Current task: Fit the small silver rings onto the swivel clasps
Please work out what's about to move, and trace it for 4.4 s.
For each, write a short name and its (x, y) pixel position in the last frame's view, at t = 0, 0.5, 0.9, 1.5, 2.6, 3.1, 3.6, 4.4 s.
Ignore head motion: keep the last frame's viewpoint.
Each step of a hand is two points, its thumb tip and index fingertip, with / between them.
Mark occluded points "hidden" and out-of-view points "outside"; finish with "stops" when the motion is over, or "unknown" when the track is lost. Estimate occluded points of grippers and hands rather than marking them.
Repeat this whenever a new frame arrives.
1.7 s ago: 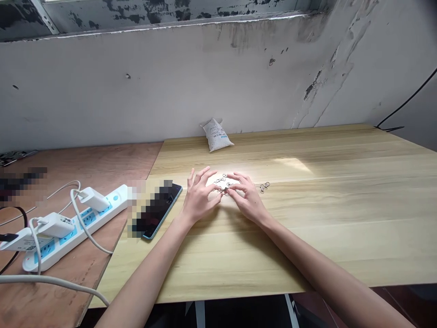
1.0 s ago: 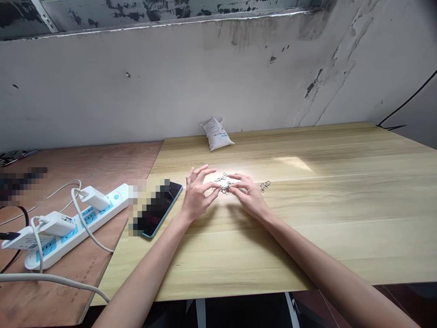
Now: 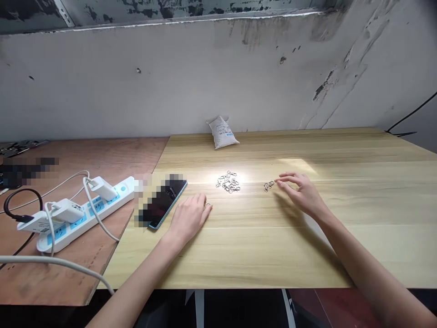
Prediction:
silver swivel clasp: (266, 187) (258, 187) (251, 187) (254, 192) (229, 187) (230, 185) (231, 187) hidden
small silver ring: (213, 201) (217, 196) (221, 192) (221, 188) (225, 188) (217, 197) hidden hidden
left hand: (209, 205)/(204, 205) (227, 194)/(225, 196) (224, 195)/(224, 196) (223, 190)/(221, 190) (229, 188)/(227, 188) (227, 189)/(222, 190) (229, 192)/(224, 193) (229, 186)/(228, 183)
right hand: (277, 181)/(276, 183) (266, 187)/(262, 188) (252, 183)/(251, 187) (257, 192)/(255, 197) (232, 189)/(231, 190) (233, 184)/(229, 184) (233, 185)/(229, 183) (229, 189)/(223, 187)

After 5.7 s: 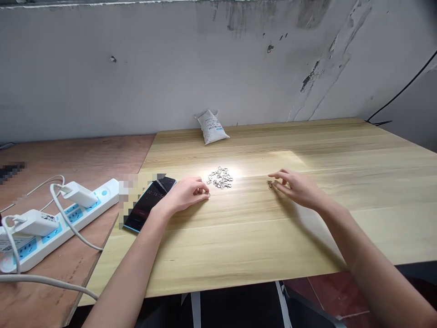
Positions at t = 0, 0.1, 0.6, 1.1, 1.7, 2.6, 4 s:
silver swivel clasp: (271, 183) (272, 184) (256, 188) hidden hidden hidden (225, 186)
left hand: (209, 196)/(210, 197) (209, 194)/(211, 196) (214, 189)/(217, 192) (215, 184)/(216, 185) (219, 189)/(218, 191) (223, 189)/(223, 190) (223, 188)/(223, 187)
right hand: (273, 182)/(267, 180) (276, 187)/(271, 187) (260, 187)/(260, 191) (228, 188)/(231, 190) (226, 190)/(226, 190) (225, 189)/(220, 189) (225, 188)/(221, 191)

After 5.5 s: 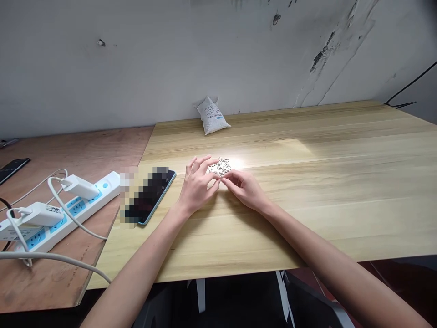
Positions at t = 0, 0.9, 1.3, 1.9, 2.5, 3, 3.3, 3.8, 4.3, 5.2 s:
silver swivel clasp: (222, 179) (221, 180) (220, 180) (221, 181) (220, 188) (219, 194) stops
left hand: (219, 180)/(221, 182) (219, 180)/(220, 181) (216, 177)/(217, 179) (217, 178)/(219, 179) (210, 184)/(209, 187) (210, 173)/(209, 175) (219, 175)/(219, 177) (221, 176)/(220, 180) (221, 178)/(221, 179) (220, 183)/(223, 187)
right hand: (223, 180)/(222, 184) (223, 181)/(220, 181) (226, 181)/(221, 183) (226, 180)/(225, 181) (226, 187)/(222, 189) (230, 186)/(224, 188) (223, 185)/(218, 175) (220, 187)/(223, 186) (225, 179)/(226, 186) (224, 180)/(228, 190)

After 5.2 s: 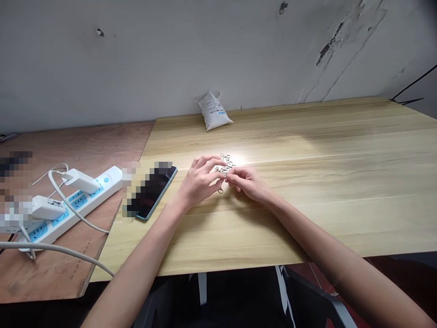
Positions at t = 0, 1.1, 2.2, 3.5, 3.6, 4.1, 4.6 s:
silver swivel clasp with ring: (226, 177) hidden (219, 191) stops
left hand: (221, 179)/(224, 182) (219, 174)/(220, 176) (218, 171)/(219, 170) (224, 172)/(225, 172) (224, 171)/(225, 171) (224, 173)/(225, 175) (225, 174)/(225, 176)
right hand: (226, 175)/(229, 185) (233, 172)/(230, 174) (230, 171)/(229, 175) (229, 168)/(229, 176) (229, 169)/(228, 176) (228, 173)/(225, 176) (228, 171)/(224, 175)

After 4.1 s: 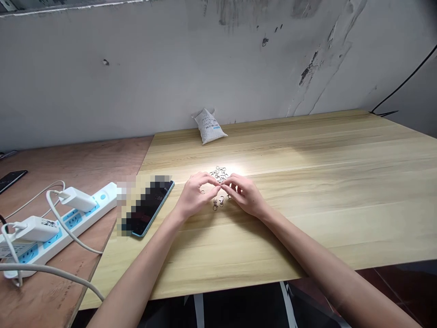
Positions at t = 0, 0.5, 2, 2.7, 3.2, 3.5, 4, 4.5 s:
left hand: (220, 187)/(221, 188) (221, 187)/(221, 189) (220, 184)/(219, 187) (213, 190)/(213, 192) (222, 188)/(224, 186) stops
right hand: (224, 186)/(221, 189) (224, 185)/(221, 188) (226, 188)/(228, 194) (230, 176)/(224, 184) (225, 183)/(220, 184) (226, 181)/(219, 184) (224, 182)/(224, 195) (225, 182)/(219, 180)

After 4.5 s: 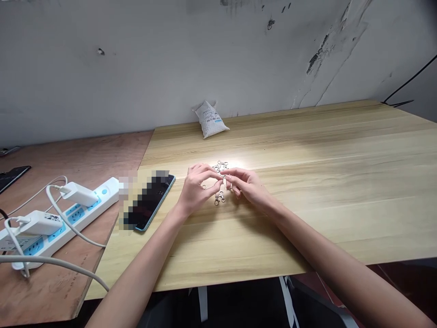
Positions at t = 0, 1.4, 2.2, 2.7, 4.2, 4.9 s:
silver swivel clasp: (225, 181) (220, 183) (229, 193) (229, 193) hidden hidden
left hand: (222, 181)/(223, 182) (216, 180)/(216, 182) (218, 184)/(219, 186) (206, 186)/(207, 190) (210, 183)/(212, 183) (216, 179)/(216, 182)
right hand: (226, 176)/(220, 174) (225, 186)/(217, 186) (230, 180)/(226, 182) (234, 190)/(232, 191) (219, 173)/(219, 177) (216, 178)/(215, 183)

